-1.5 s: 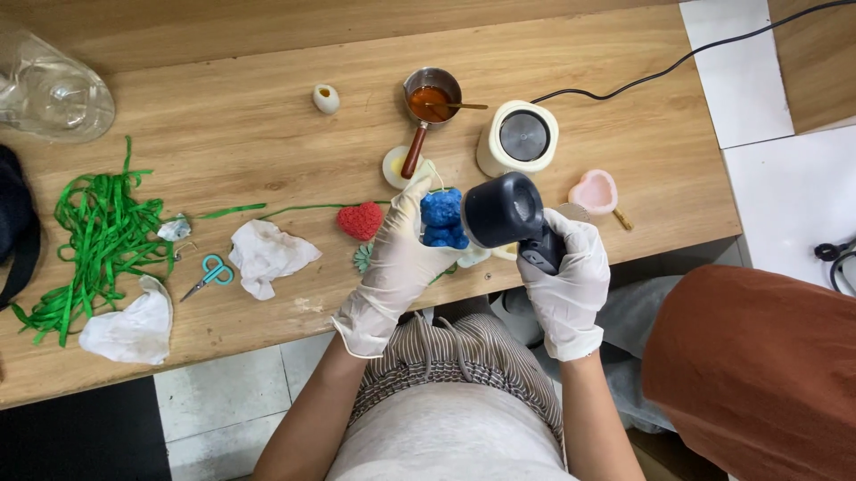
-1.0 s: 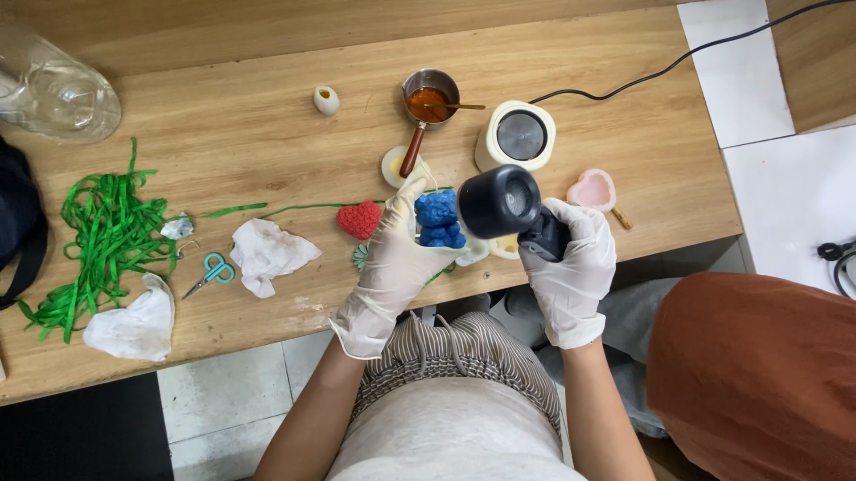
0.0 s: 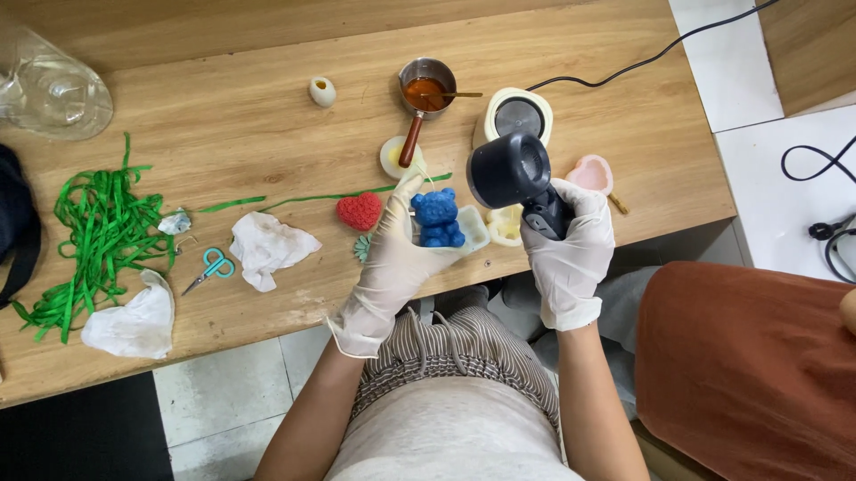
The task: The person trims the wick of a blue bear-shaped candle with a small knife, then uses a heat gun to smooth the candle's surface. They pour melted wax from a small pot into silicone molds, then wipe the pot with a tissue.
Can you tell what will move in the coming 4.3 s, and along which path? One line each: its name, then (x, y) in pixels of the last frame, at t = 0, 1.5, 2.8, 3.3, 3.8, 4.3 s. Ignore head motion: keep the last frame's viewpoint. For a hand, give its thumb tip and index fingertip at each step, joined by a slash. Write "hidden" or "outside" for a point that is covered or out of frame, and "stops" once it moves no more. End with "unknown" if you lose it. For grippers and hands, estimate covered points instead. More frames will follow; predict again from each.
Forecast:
blue bear-shaped candle: (437, 218) (443, 193) (422, 193) (416, 195) (410, 196) (421, 198)
dark handheld heat gun: (516, 180) (545, 221) (560, 223) (574, 224) (561, 228) (559, 235)
left hand: (468, 247)/(426, 172) (460, 242)/(443, 176) (451, 215)/(416, 159) (450, 242)/(405, 165) (436, 224)/(410, 167) (463, 232)/(397, 159)
right hand: (527, 216)/(550, 188) (516, 251)/(542, 226) (514, 257)/(548, 218) (511, 259)/(540, 235) (498, 260)/(534, 219) (487, 265)/(529, 221)

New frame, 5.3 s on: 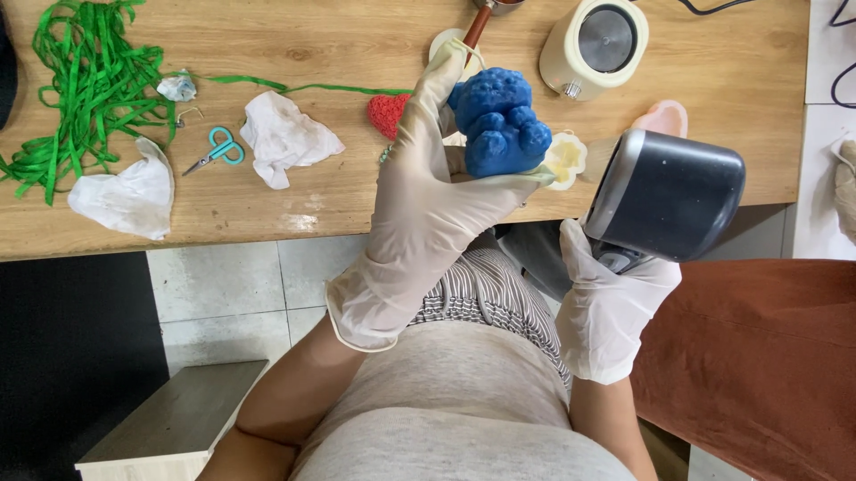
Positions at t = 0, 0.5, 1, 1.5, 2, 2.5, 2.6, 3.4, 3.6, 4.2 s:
blue bear-shaped candle: (499, 123) (500, 120) (503, 131) (503, 143) (507, 144) (506, 144) (500, 147) (554, 171) (598, 156) (581, 175)
dark handheld heat gun: (662, 202) (660, 200) (647, 207) (599, 199) (648, 168) (619, 173) (609, 171) (667, 163) (666, 159) (641, 137)
left hand: (548, 169)/(474, 56) (544, 174)/(470, 50) (554, 173)/(485, 57) (505, 195)/(483, 76) (525, 193)/(492, 79) (535, 179)/(490, 61) (528, 182)/(491, 75) (578, 203)/(559, 126) (591, 162)/(593, 117) (507, 119)/(577, 135)
right hand: (562, 223)/(615, 187) (560, 224)/(623, 180) (562, 223)/(622, 181) (565, 218)/(613, 188) (581, 198)/(630, 172) (575, 200)/(617, 176) (571, 202)/(611, 176) (628, 194)/(656, 172) (629, 192)/(652, 168) (625, 180)/(641, 144)

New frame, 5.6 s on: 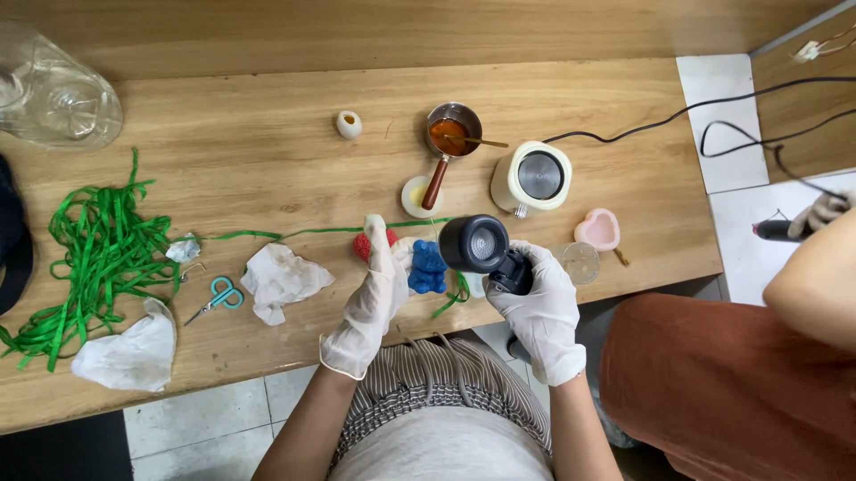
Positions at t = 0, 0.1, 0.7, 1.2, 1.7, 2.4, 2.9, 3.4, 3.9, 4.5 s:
blue bear-shaped candle: (428, 267) (425, 270) (431, 297) (428, 297) (426, 286) (428, 286) (430, 284) (455, 284) (511, 279) (497, 274)
dark handheld heat gun: (481, 250) (474, 265) (484, 299) (485, 292) (481, 288) (485, 294) (492, 288) (519, 285) (561, 277) (541, 264)
left hand: (376, 221)/(437, 233) (375, 222)/(437, 238) (399, 238)/(445, 277) (391, 235)/(434, 274) (383, 226)/(436, 262) (385, 230)/(436, 258) (387, 232)/(437, 261) (435, 238)/(460, 258) (508, 246)/(520, 249) (477, 242)/(494, 243)
right hand: (488, 280)/(510, 248) (486, 288)/(508, 256) (481, 328)/(506, 306) (479, 320)/(508, 300) (471, 319)/(501, 295) (476, 324)/(503, 300) (481, 321)/(509, 298) (506, 319)/(532, 295) (551, 309)/(568, 286) (544, 297)/(555, 265)

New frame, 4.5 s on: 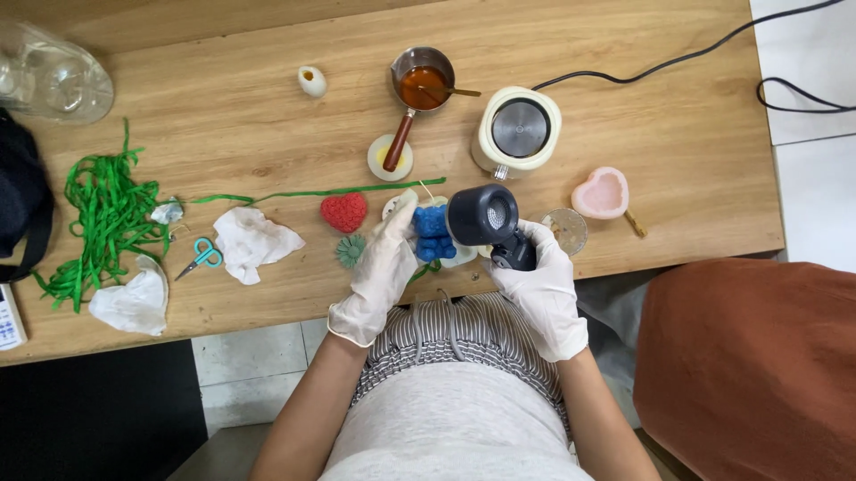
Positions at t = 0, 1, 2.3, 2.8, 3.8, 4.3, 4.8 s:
blue bear-shaped candle: (432, 232) (381, 212) (340, 218) (296, 203) (374, 188) (389, 187) (402, 186)
dark handheld heat gun: (490, 223) (435, 220) (417, 242) (353, 241) (439, 180) (445, 186) (472, 182)
left hand: (403, 197)/(436, 199) (328, 174)/(384, 188) (288, 174)/(347, 195) (251, 157)/(311, 182) (328, 147)/(371, 162) (335, 149)/(395, 166) (347, 147)/(402, 165)
right hand: (487, 261)/(509, 225) (423, 262)/(449, 233) (399, 276)/(430, 254) (323, 265)/(354, 251) (416, 223)/(436, 190) (443, 217)/(460, 179) (461, 222)/(478, 188)

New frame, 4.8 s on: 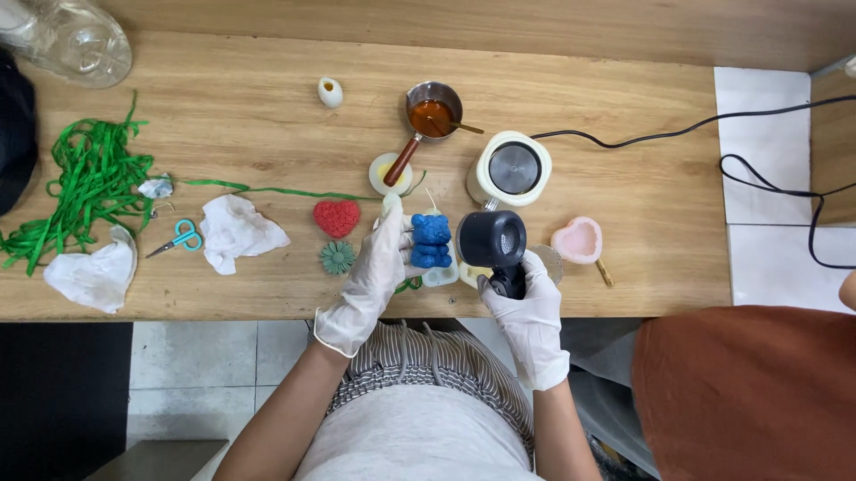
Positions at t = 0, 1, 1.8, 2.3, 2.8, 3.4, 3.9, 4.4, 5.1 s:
blue bear-shaped candle: (431, 240) (423, 241) (386, 206) (368, 241) (384, 258) (382, 258) (381, 252) (375, 251) (387, 254)
dark handheld heat gun: (494, 247) (490, 254) (450, 235) (410, 259) (449, 265) (432, 274) (440, 281) (441, 296) (464, 284)
left hand: (391, 200)/(430, 222) (373, 200)/(425, 217) (354, 169)/(405, 198) (341, 204)/(381, 227) (360, 218)/(397, 250) (363, 220)/(395, 250) (370, 210)/(397, 245) (366, 207)/(392, 246) (370, 206)/(401, 245)
right hand: (479, 280)/(498, 253) (468, 290)/(487, 261) (428, 271)/(451, 250) (398, 304)/(426, 271) (427, 310)/(453, 282) (415, 319)/(449, 284) (417, 321)/(448, 301) (416, 332)/(439, 320) (438, 323)/(462, 301)

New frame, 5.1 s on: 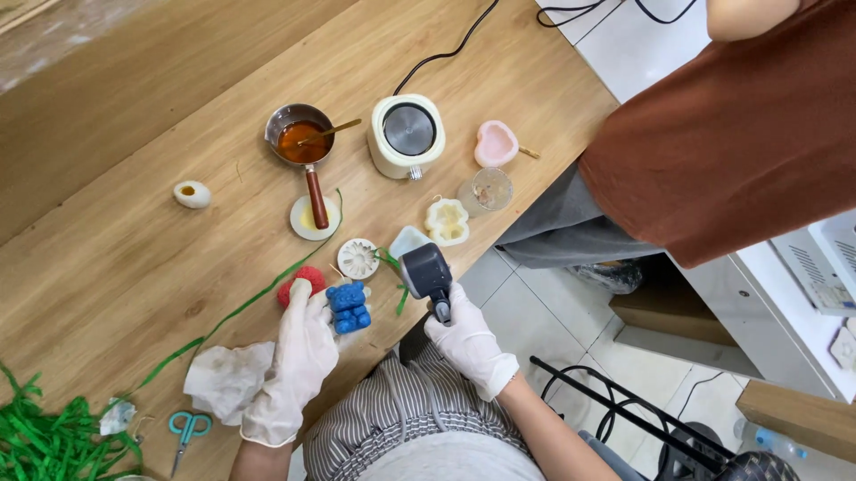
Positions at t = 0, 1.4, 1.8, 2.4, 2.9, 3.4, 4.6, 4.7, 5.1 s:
blue bear-shaped candle: (348, 307) (223, 276) (236, 262) stops
dark handheld heat gun: (427, 277) (487, 109) (511, 121) stops
small steel pot with wooden handle: (300, 135) (300, 135) (300, 135) (293, 149) (330, 225) (413, 264) (431, 237) stops
thin gold stirring spoon: (332, 131) (332, 131) (332, 131) (332, 131) (378, 225) (427, 277) (473, 255) (474, 257) (479, 259)
left hand: (298, 281)/(351, 287) (171, 250)/(213, 272) (307, 210)/(270, 226) (304, 185)/(296, 204) (346, 268)/(350, 290) (402, 338)/(405, 311) (419, 294)/(407, 296) stops
right hand: (431, 319)/(434, 285) (490, 131)/(492, 124) (509, 110)/(520, 87) (509, 237)/(506, 222) (405, 246)/(414, 203) (434, 292)/(422, 274) (479, 302)/(469, 276) stops

